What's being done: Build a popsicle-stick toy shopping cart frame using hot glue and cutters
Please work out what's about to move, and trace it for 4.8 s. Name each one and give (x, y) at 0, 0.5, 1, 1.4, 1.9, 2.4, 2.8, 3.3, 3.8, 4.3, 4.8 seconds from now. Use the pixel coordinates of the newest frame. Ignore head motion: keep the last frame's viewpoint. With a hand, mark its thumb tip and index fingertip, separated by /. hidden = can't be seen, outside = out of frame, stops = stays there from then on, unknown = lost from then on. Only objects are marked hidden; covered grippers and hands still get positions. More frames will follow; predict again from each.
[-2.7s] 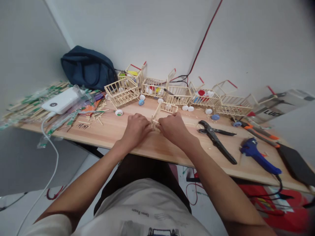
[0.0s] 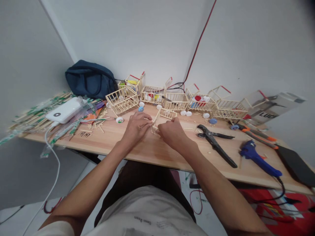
unfinished wooden stick basket frame: (164, 121) (164, 120) (164, 123) (164, 124) (161, 124) (156, 126) (154, 128) (154, 127) (153, 125) (154, 114) (155, 117)
left hand: (152, 123)/(154, 126) (151, 122)/(154, 125) (152, 104)/(156, 103) (163, 110)/(165, 109) (154, 110)/(159, 109) (145, 112)/(149, 114) (141, 114)/(145, 115) (141, 113)/(144, 114) (141, 112)/(143, 112) (139, 103)/(141, 103) (137, 107)/(139, 108)
right hand: (159, 130)/(163, 133) (157, 132)/(164, 133) (186, 124)/(185, 127) (174, 142)/(175, 143) (171, 138)/(173, 139) (170, 137)/(171, 138) (170, 136)/(170, 139) (170, 135)/(171, 139) (170, 131)/(170, 135) (173, 118)/(173, 122) (176, 117)/(175, 120)

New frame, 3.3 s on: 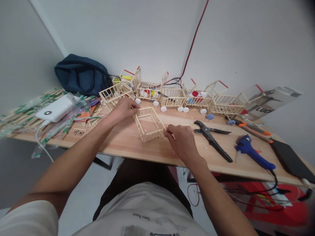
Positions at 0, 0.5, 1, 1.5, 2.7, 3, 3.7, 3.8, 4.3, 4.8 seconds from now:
unfinished wooden stick basket frame: (150, 124) (149, 122) (149, 111) (151, 113) (157, 129) (156, 130) (157, 131) (156, 129) (157, 124) (160, 121)
left hand: (136, 110)/(140, 111) (136, 109)/(138, 109) (134, 99)/(136, 99) (132, 104)/(134, 105) (142, 130)/(134, 139) (144, 114)/(141, 118) (156, 117)/(161, 118) (157, 116)/(162, 118) (165, 114)/(171, 116) (169, 114)/(172, 116)
right hand: (166, 132)/(167, 135) (167, 128)/(167, 131) (169, 115)/(169, 118) (172, 114)/(171, 116) (169, 118)/(168, 121) (172, 118)/(169, 118) (175, 120)/(174, 125) (176, 120)/(174, 124) (177, 123)/(175, 120) (177, 122)/(176, 125)

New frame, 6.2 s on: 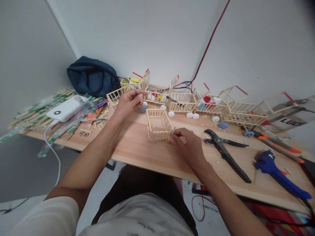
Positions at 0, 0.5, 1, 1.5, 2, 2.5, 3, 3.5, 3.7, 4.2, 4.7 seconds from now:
left hand: (145, 96)/(147, 95) (149, 102)/(149, 98) (144, 95)/(145, 99) (139, 92)/(135, 103) (151, 101)/(150, 109) (138, 130)/(145, 120) (142, 140)/(146, 140) stops
right hand: (174, 135)/(173, 137) (175, 135)/(174, 136) (173, 135)/(173, 137) (171, 137)/(170, 139) (172, 137)/(170, 140) (169, 139)/(171, 124) (159, 139)/(159, 135) (157, 137)/(160, 138) stops

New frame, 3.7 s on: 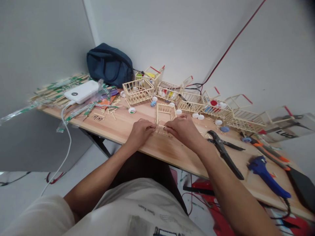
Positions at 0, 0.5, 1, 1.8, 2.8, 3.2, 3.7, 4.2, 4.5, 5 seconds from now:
unfinished wooden stick basket frame: (165, 119) (166, 119) (166, 119) (174, 120) (189, 119) (188, 120) (184, 119) (181, 121) (180, 122) (182, 124)
left hand: (154, 129)/(156, 131) (154, 129)/(156, 130) (153, 129)/(156, 130) (163, 118)/(165, 120) (180, 116)/(178, 110) (179, 116)/(174, 110) (173, 117)/(172, 113) (171, 115)/(170, 113) (173, 115)/(172, 113) (177, 119)/(175, 115)
right hand: (166, 128)/(168, 131) (165, 128)/(168, 131) (165, 128)/(168, 131) (176, 117)/(178, 123) (198, 109)/(192, 119) (194, 109)/(190, 118) (189, 109)/(181, 115) (189, 104)/(182, 114) (190, 106)/(188, 117) (193, 108)/(184, 120)

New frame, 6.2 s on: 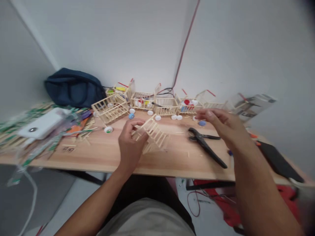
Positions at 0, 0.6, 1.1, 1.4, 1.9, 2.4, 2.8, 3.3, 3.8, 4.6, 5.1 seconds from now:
blue hot glue gun: (230, 153) (239, 151) (226, 146) (214, 141) (178, 127) (168, 127) (167, 127) (165, 128) (165, 127) (165, 128) (175, 126)
right hand: (206, 113)/(197, 114) (247, 160)/(246, 153) unknown

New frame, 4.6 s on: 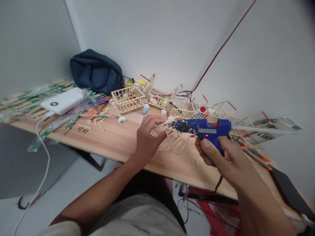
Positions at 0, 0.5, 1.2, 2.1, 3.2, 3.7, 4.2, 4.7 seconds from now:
unfinished wooden stick basket frame: (169, 136) (169, 135) (163, 133) (165, 132) (162, 134) stops
blue hot glue gun: (206, 132) (225, 134) (261, 126) (250, 172) stops
left hand: (167, 129)/(166, 126) (167, 129)/(165, 125) (160, 128)/(161, 123) (160, 128)/(161, 123) (162, 126)/(162, 122) (160, 124)/(162, 123) (159, 123)/(162, 123) (159, 124)/(157, 123)
right hand: (201, 141)/(205, 154) (213, 144)/(202, 149) (246, 140)/(256, 123) (232, 153)/(233, 144) (170, 141)/(167, 126) (171, 138)/(167, 126) (171, 136)/(166, 125) (171, 134)/(166, 125)

